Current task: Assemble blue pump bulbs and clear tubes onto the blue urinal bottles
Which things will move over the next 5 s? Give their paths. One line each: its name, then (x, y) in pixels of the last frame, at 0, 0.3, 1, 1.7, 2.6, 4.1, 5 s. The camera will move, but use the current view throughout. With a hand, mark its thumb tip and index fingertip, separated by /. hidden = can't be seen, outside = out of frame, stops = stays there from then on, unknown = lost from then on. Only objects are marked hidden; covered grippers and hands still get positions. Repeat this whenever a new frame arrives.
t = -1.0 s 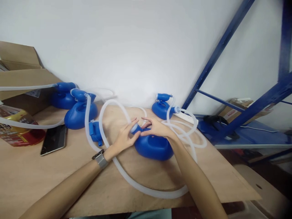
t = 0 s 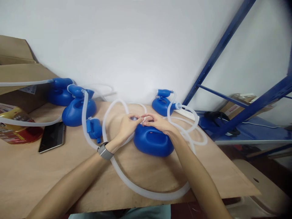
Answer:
blue urinal bottle: (153, 141) (153, 141) (152, 142) (152, 142) (151, 142) (153, 142) (145, 124)
white bottle cap: (134, 119) (134, 118) (132, 118) (134, 119) (134, 121) (133, 121) (129, 113)
left hand: (144, 118)/(141, 121) (142, 118)/(140, 111) (142, 118)/(141, 118) (142, 123)/(141, 120) (144, 126)/(143, 122) (141, 125)/(142, 112) (134, 120)/(131, 104)
right hand: (141, 125)/(140, 120) (141, 125)/(141, 123) (140, 125)/(139, 123) (140, 129)/(143, 125) (142, 129)/(144, 128) (143, 123)/(143, 119) (160, 110)/(157, 104)

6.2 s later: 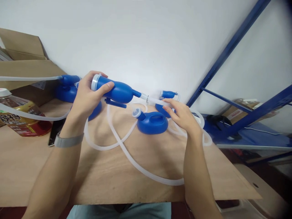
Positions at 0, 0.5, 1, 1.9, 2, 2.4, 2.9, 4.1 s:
blue pump bulb: (116, 91) (119, 94) (122, 92) (126, 94) (122, 93) (129, 101) (134, 104) (133, 102)
clear corrugated tube: (144, 172) (145, 172) (146, 172) (147, 167) (147, 167) (149, 168) (150, 167) (141, 169)
left hand: (113, 84)/(108, 79) (116, 83)/(112, 83) (121, 90)/(112, 78) (124, 101)/(113, 83) (124, 103)/(113, 84) (129, 113)/(125, 87) (139, 119)/(129, 94) (141, 113)/(124, 89)
right hand: (164, 106)/(159, 102) (166, 106)/(161, 102) (168, 105)/(165, 101) (167, 106)/(162, 101) (168, 107)/(161, 101) (168, 119)/(159, 110) (166, 117)/(158, 111) (158, 112)/(155, 101)

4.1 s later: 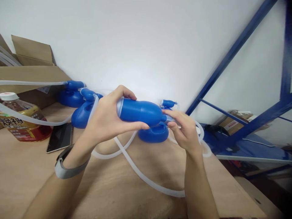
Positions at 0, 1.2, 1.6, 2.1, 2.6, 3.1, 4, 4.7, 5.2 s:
blue urinal bottle: (153, 133) (153, 133) (153, 133) (153, 133) (153, 133) (149, 138) (131, 134) (130, 128) (139, 132)
blue pump bulb: (141, 113) (141, 106) (143, 107) (142, 106) (116, 100) (151, 123) (126, 111) (129, 110) (139, 113)
clear corrugated tube: (148, 181) (165, 184) (164, 184) (161, 184) (151, 162) (150, 153) (143, 169) (149, 167) (156, 173)
blue urinal bottle: (167, 120) (167, 120) (167, 120) (167, 120) (167, 120) (167, 120) (167, 120) (166, 116) (179, 123)
blue pump bulb: (168, 104) (168, 104) (168, 104) (168, 104) (168, 104) (168, 104) (168, 104) (168, 104) (187, 108)
clear corrugated tube: (201, 131) (201, 131) (201, 131) (201, 131) (201, 131) (201, 131) (201, 131) (201, 131) (210, 156)
white ring lid: hidden hidden hidden hidden hidden (166, 104) (166, 104) (166, 104) (179, 106)
left hand: (148, 124)/(133, 101) (146, 112)/(131, 98) (148, 111)/(133, 100) (147, 111)/(132, 99) (117, 99)/(106, 90) (150, 120)/(143, 119) (124, 113)/(120, 108) (128, 113)/(122, 103) (138, 119)/(138, 110)
right hand: (164, 124)/(160, 112) (171, 110)/(169, 108) (169, 110)/(171, 100) (166, 109)/(169, 98) (156, 129)/(159, 115) (151, 133)/(155, 125) (163, 161)/(164, 146) (172, 115)/(179, 110) (187, 120)/(195, 113)

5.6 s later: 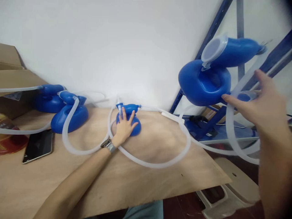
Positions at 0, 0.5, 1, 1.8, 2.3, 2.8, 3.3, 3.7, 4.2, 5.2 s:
blue urinal bottle: (130, 126) (139, 120) stops
blue pump bulb: (130, 109) (141, 105) (145, 107) stops
clear corrugated tube: (147, 165) (155, 130) (136, 128) stops
blue urinal bottle: (204, 83) (181, 106) (157, 128) (154, 136) (174, 140) (184, 145) (170, 141) stops
blue pump bulb: (233, 52) (158, 114) (130, 137) (121, 140) (119, 141) (119, 141) (118, 138) (115, 141) (117, 141) (120, 140)
clear corrugated tube: (234, 143) (223, 149) (209, 158) (174, 167) (170, 176) (186, 182) (189, 190) (189, 190) (195, 196) (195, 193)
white ring lid: (214, 49) (159, 108) (121, 149) (106, 140) (105, 141) (106, 140) (105, 137) (103, 140) (105, 139) (109, 139)
left hand: (136, 122)/(134, 110) (143, 120)/(146, 109) (131, 120)/(136, 128) (116, 136)/(115, 130) (114, 136)/(113, 131) (113, 137)/(112, 131) (110, 137)/(110, 128) (110, 138)/(110, 129) (101, 132)/(106, 136) (113, 144)/(109, 150)

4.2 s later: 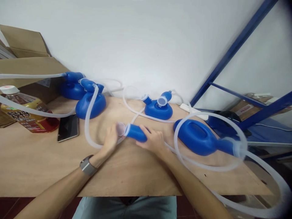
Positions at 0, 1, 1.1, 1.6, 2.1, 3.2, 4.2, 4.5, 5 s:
blue pump bulb: (137, 133) (140, 132) (141, 134) (141, 128) (130, 127) (129, 127) (131, 128) (131, 127) (116, 117)
clear corrugated tube: (233, 206) (233, 203) (235, 205) (238, 205) (245, 207) (247, 208) stops
white ring lid: (125, 130) (130, 130) (130, 133) (120, 127) hidden hidden hidden hidden (120, 127)
left hand: (120, 122)/(125, 126) (133, 135)/(129, 140) (133, 139)/(125, 144) (125, 126)/(125, 121) (128, 130)/(123, 118) (128, 122)/(122, 123) (131, 125)/(125, 120) (131, 124)/(125, 118) (118, 116)/(108, 112)
right hand: (137, 140)/(137, 126) (141, 136)/(139, 124) (143, 139)/(138, 127) (140, 134)/(143, 118) (146, 123)/(141, 124) (148, 125)/(144, 126) (140, 131)/(148, 133) (138, 132)/(146, 132) (148, 127)/(152, 129)

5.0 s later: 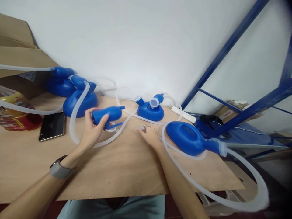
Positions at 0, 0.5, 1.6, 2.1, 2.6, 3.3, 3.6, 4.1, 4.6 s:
blue urinal bottle: (186, 138) (186, 136) (166, 135) (167, 132) (164, 129) stops
blue pump bulb: (107, 116) (94, 117) (93, 121) stops
clear corrugated tube: (224, 201) (232, 206) (180, 182) (177, 181) (167, 182) stops
white bottle cap: (223, 149) (223, 149) (223, 149) (223, 149) (195, 127) (200, 129) stops
left hand: (109, 114)/(99, 110) (100, 116)/(90, 109) (181, 143)/(176, 123) (179, 139)/(173, 121) (173, 134)/(170, 117) (173, 135)/(169, 118) stops
right hand: (139, 128)/(143, 129) (175, 129)/(177, 121) (188, 124)/(186, 129) (209, 122)/(203, 124) (193, 126)/(190, 127) (193, 126)/(194, 133) (191, 126)/(194, 133) (192, 127)/(196, 136) (191, 125)/(193, 134)

